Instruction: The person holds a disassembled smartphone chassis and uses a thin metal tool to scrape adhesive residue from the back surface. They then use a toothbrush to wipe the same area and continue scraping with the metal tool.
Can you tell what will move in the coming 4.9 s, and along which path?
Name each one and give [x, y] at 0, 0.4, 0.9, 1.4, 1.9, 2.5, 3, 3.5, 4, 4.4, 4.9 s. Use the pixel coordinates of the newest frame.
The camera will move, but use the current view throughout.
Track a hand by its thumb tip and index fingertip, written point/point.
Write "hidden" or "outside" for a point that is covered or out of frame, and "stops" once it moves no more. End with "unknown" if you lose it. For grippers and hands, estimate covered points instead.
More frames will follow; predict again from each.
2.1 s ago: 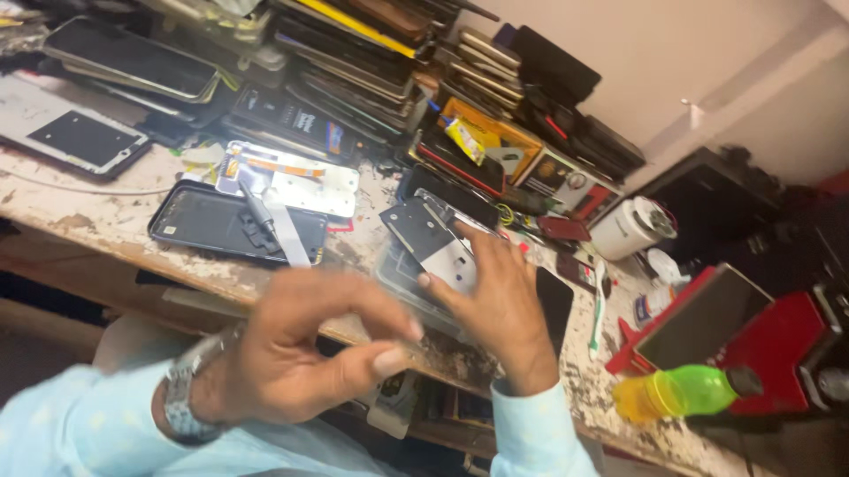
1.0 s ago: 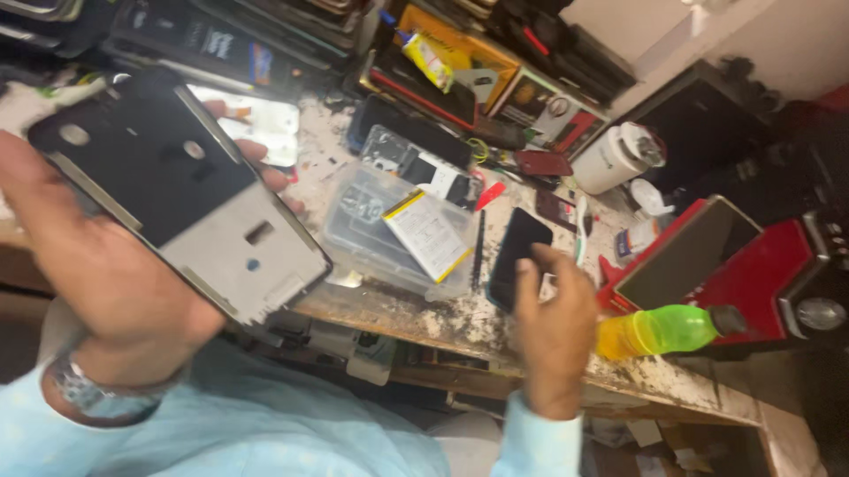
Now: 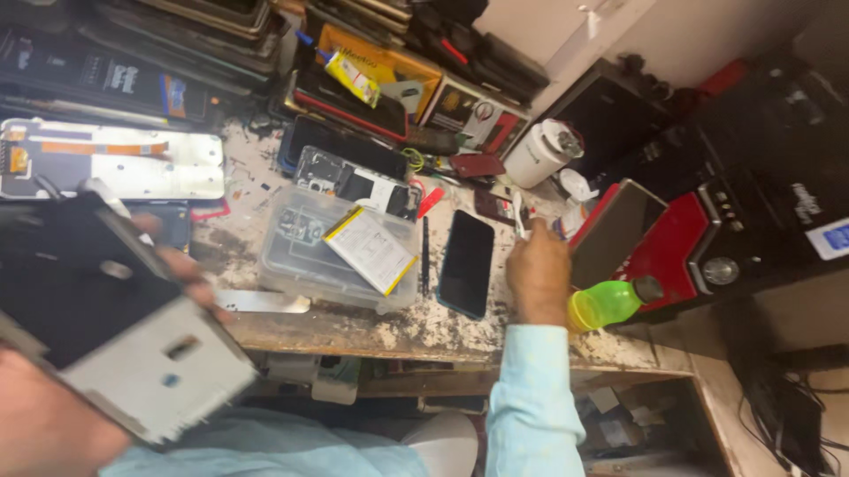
black and silver smartphone chassis: [106, 325] [254, 319] [253, 280] [212, 262] [271, 291] [210, 184] [207, 178] [263, 235] [260, 270] [246, 235] [127, 189]
white and green toothbrush: [520, 223] [527, 216] [387, 319] [332, 331] [314, 213] [281, 297] [281, 296] [194, 230] [219, 173] [172, 261] [369, 309]
left hand: [16, 263]/[136, 241] [129, 230]/[279, 229] [123, 196]/[269, 188] [105, 187]/[237, 173] [153, 202]/[260, 190] [36, 123]/[198, 92] [48, 118]/[198, 97] [124, 159]/[249, 114] [165, 186]/[271, 153] [119, 169]/[235, 129] outside/[79, 86]
right hand: [522, 232]/[529, 219] [523, 240]/[538, 211] [394, 345]/[394, 298] [351, 340]/[307, 281] [351, 322]/[327, 259] [345, 348]/[319, 289] [334, 356]/[308, 299] [284, 309]/[244, 238] [288, 293]/[252, 216] [265, 321]/[222, 242] [404, 330]/[391, 269]

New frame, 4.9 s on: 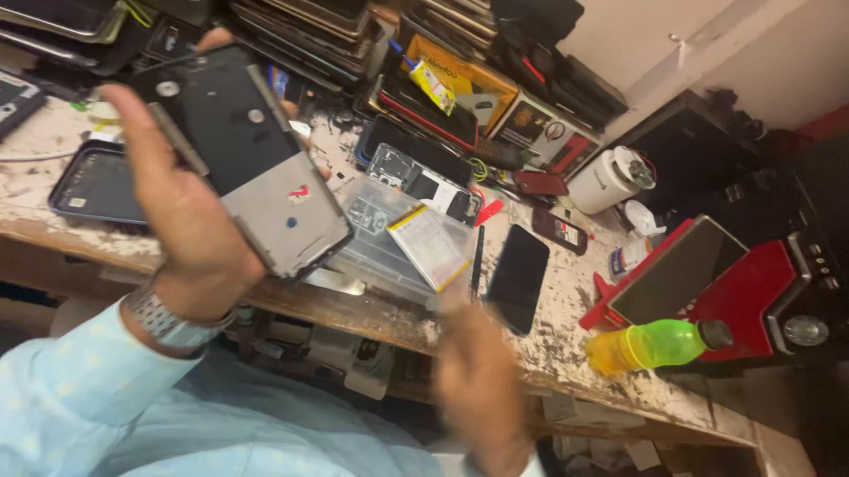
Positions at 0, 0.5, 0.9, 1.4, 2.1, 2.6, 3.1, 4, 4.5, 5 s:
black and silver smartphone chassis: [249, 166] [243, 249] [315, 314] [308, 340] [302, 344] [299, 349] [300, 349] [292, 346] [303, 344] [299, 347]
white and green toothbrush: [444, 302] [554, 263] [550, 277] stops
thin dark metal scraping tool: [478, 262] [478, 262] [463, 281] [442, 308] [419, 304] [398, 301] [401, 299] [401, 306] [429, 320] [390, 336]
left hand: [117, 109]/[230, 74] [114, 175]/[246, 133] [254, 222]/[349, 217] [289, 246]/[361, 244] [292, 249]/[363, 253] [292, 250]/[359, 257] [303, 257]/[363, 284] [305, 253]/[356, 294] [308, 253]/[373, 255] [309, 252]/[375, 254]
right hand: [464, 331]/[462, 269] [543, 274]/[549, 261] [502, 272]/[512, 252] [397, 296]/[414, 286] [366, 277]/[383, 271] [348, 279]/[364, 273] [350, 277]/[363, 271] [348, 284]/[360, 281] [388, 293]/[393, 273] [355, 296]/[354, 278]

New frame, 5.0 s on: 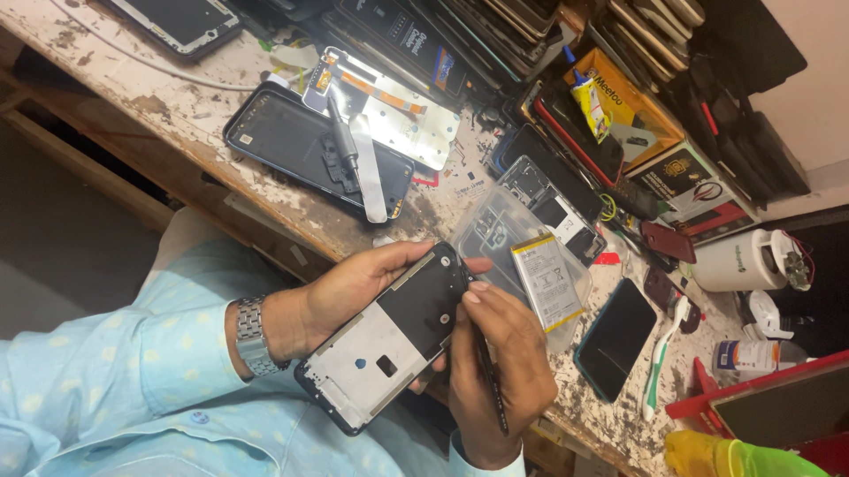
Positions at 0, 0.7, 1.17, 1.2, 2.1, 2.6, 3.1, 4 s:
thin dark metal scraping tool: [487, 364] [476, 353] [503, 341] [507, 343] [529, 327] [526, 334] [493, 360] [487, 351]
left hand: [426, 246]/[490, 269] [424, 248]/[486, 276] [422, 248]/[461, 305] [423, 248]/[458, 309] [428, 248]/[461, 315] [426, 250]/[470, 302] [431, 251]/[481, 290] [434, 242]/[491, 268]
right hand: [463, 309]/[475, 294] [453, 304]/[458, 291] [458, 297]/[464, 287] [460, 296]/[466, 287] [467, 298]/[470, 288] [464, 302]/[465, 293] [439, 320]/[435, 314] [414, 336]/[407, 328]

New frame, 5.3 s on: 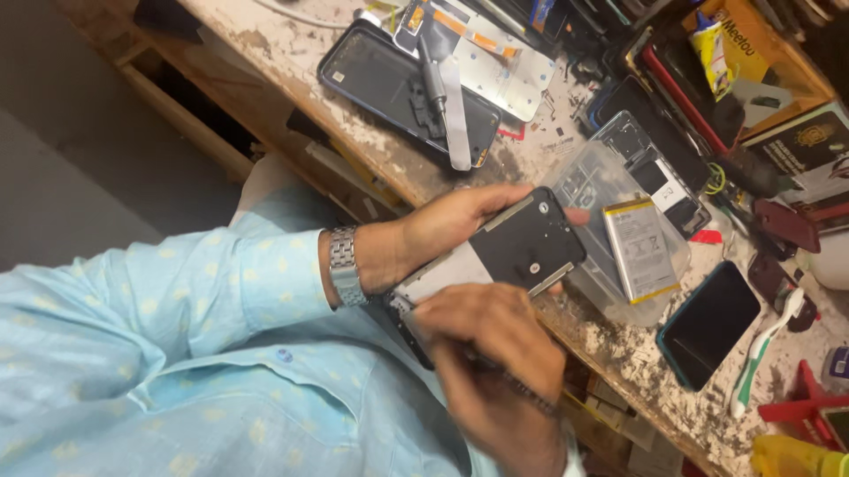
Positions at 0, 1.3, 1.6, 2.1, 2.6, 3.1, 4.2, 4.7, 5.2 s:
black and silver smartphone chassis: [480, 268] [476, 164] [472, 163] [470, 166] [470, 167] [458, 171] [483, 275] [479, 270] [486, 303]
thin dark metal scraping tool: [494, 368] [536, 309] [529, 325] [516, 320] [511, 322] [524, 379] [541, 351] [559, 359] [598, 353]
left hand: [525, 185]/[580, 216] [412, 108]/[477, 54] [408, 114]/[473, 69] [407, 120]/[474, 78] [406, 120]/[472, 79] [384, 64]/[471, 34] [448, 171]/[530, 169] [444, 165]/[524, 164] [469, 191]/[551, 204]
right hand: [457, 319]/[445, 304] [488, 289]/[493, 280] [490, 290]/[497, 280] [502, 286]/[507, 273] [504, 278]/[511, 271] [509, 311]/[523, 313] [529, 289]/[542, 283] [535, 310]/[556, 309] [562, 273]/[581, 270]

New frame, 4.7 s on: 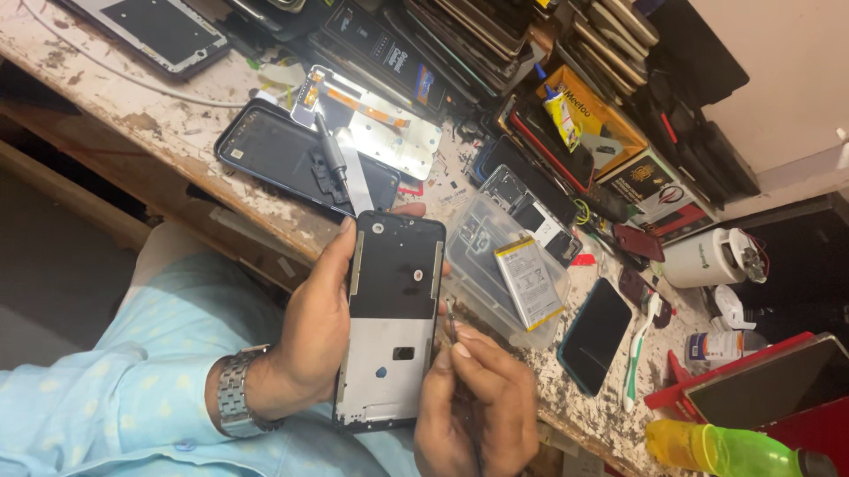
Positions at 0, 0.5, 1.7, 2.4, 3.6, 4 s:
black and silver smartphone chassis: [390, 319] [398, 349] [392, 351] [395, 351] [393, 347] [391, 342]
thin dark metal scraping tool: [466, 391] [494, 380] [489, 372] [472, 374] [463, 386] [453, 375]
left hand: [348, 227]/[420, 220] [373, 249]/[445, 254] [366, 256]/[437, 257] [362, 258]/[432, 255] [352, 254]/[423, 250] [348, 253]/[422, 245]
right hand: [443, 349]/[458, 346] [460, 314]/[472, 310] [463, 312]/[473, 310] [455, 310]/[467, 310] [448, 323]/[457, 323] [438, 321]/[447, 324]

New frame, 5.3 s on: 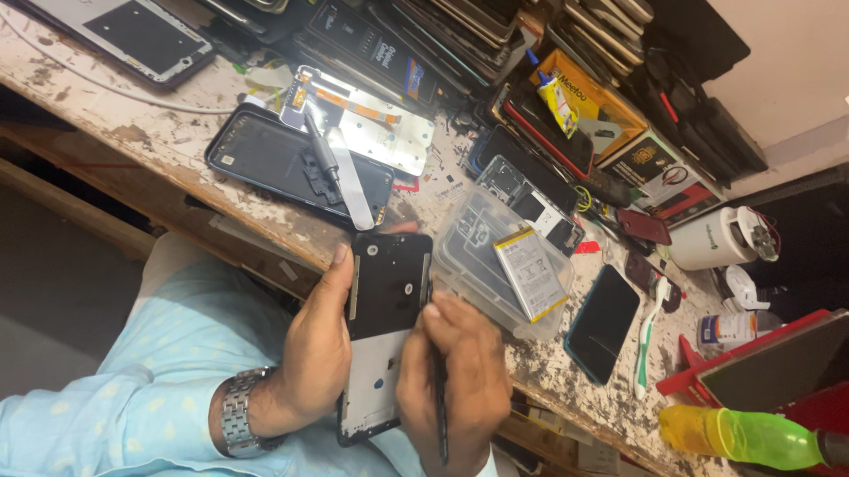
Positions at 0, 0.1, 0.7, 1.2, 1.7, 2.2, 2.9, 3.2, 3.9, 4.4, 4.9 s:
black and silver smartphone chassis: [385, 334] [384, 333] [389, 344] [388, 354] [389, 359] [389, 352] [395, 257] stops
thin dark metal scraping tool: [439, 374] [437, 376] [470, 356] [499, 360] [463, 386] [525, 344] [460, 384] [455, 388] [445, 397] [443, 406] [445, 404]
left hand: [337, 252]/[409, 241] [340, 255]/[409, 243] [353, 254]/[425, 250] [362, 258]/[436, 264] [354, 265]/[416, 264] [361, 247]/[444, 255] [332, 183]/[406, 158] [338, 183]/[392, 146] [338, 184]/[393, 153] stops
right hand: [423, 318]/[431, 309] [424, 317]/[431, 308] [448, 309]/[456, 303] [468, 321]/[477, 313] [447, 321]/[457, 320] [498, 323]/[510, 309] [438, 342]/[453, 334] [435, 346]/[445, 345] [427, 356]/[435, 354] [425, 362]/[432, 354] [426, 365]/[433, 360]

